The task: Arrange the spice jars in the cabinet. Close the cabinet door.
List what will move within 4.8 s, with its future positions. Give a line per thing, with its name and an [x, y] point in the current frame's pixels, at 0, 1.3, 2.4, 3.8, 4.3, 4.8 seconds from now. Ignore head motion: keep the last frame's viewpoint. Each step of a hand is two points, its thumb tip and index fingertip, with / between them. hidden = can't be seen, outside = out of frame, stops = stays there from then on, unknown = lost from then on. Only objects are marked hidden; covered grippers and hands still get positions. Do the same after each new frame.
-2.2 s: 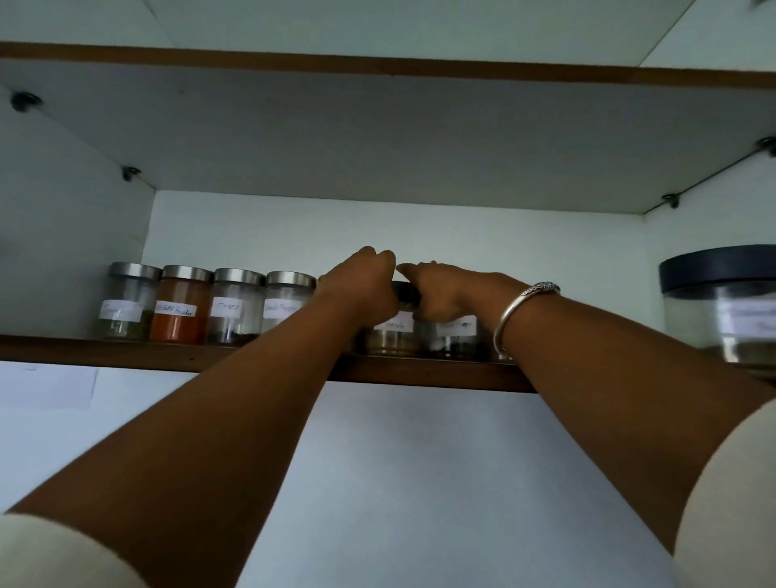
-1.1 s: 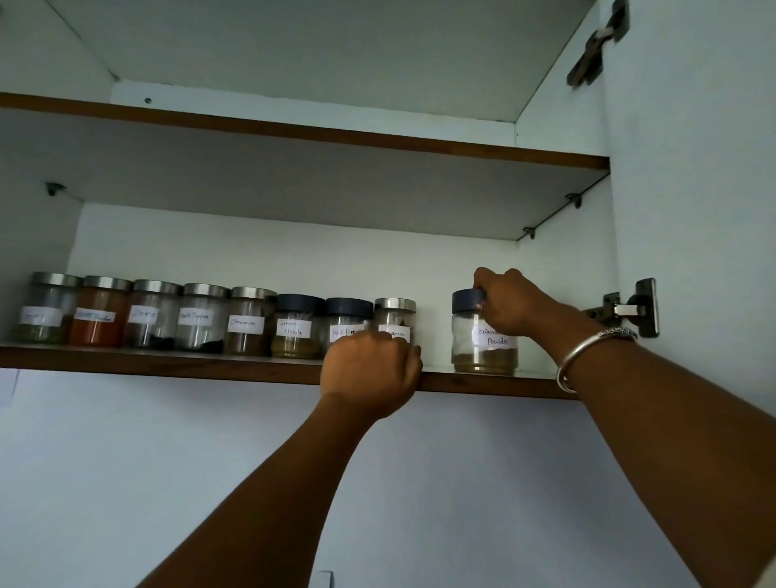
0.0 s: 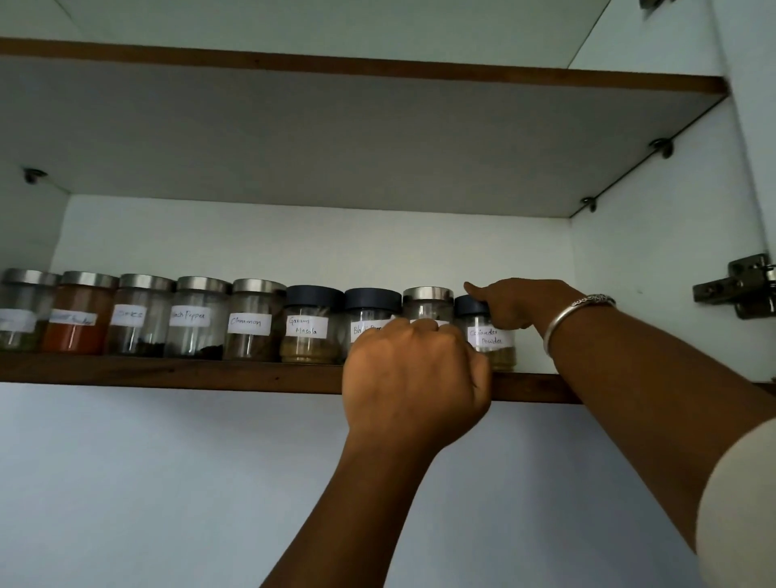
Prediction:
brown wooden cabinet door: hidden hidden hidden outside outside [47, 137]
left hand: [463, 343]/[442, 374] [67, 587]/[111, 390] unknown
right hand: [496, 316]/[466, 279] outside/[164, 354] unknown

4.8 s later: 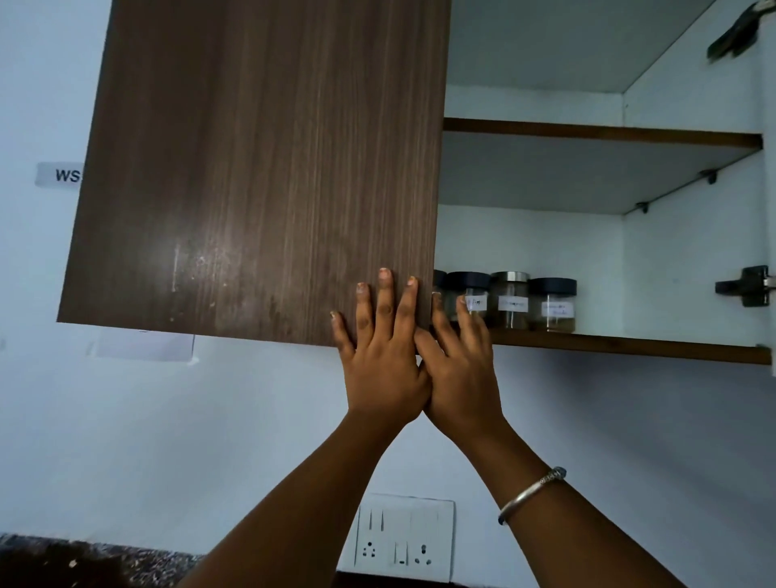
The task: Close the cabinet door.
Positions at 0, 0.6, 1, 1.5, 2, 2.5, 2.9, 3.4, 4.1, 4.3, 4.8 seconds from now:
brown wooden cabinet door: [261, 164] [253, 184] [366, 189] stops
brown wooden cabinet door: [770, 176] [770, 176] [770, 176] [770, 176] [770, 176] outside outside outside [747, 60] [677, 103] [613, 137]
left hand: [433, 336]/[407, 276] [422, 339]/[404, 293] [433, 378]/[410, 299] [433, 497]/[416, 350] unknown
right hand: [405, 358]/[413, 320] [400, 359]/[411, 326] [414, 381]/[410, 316] [492, 481]/[507, 345] outside unknown

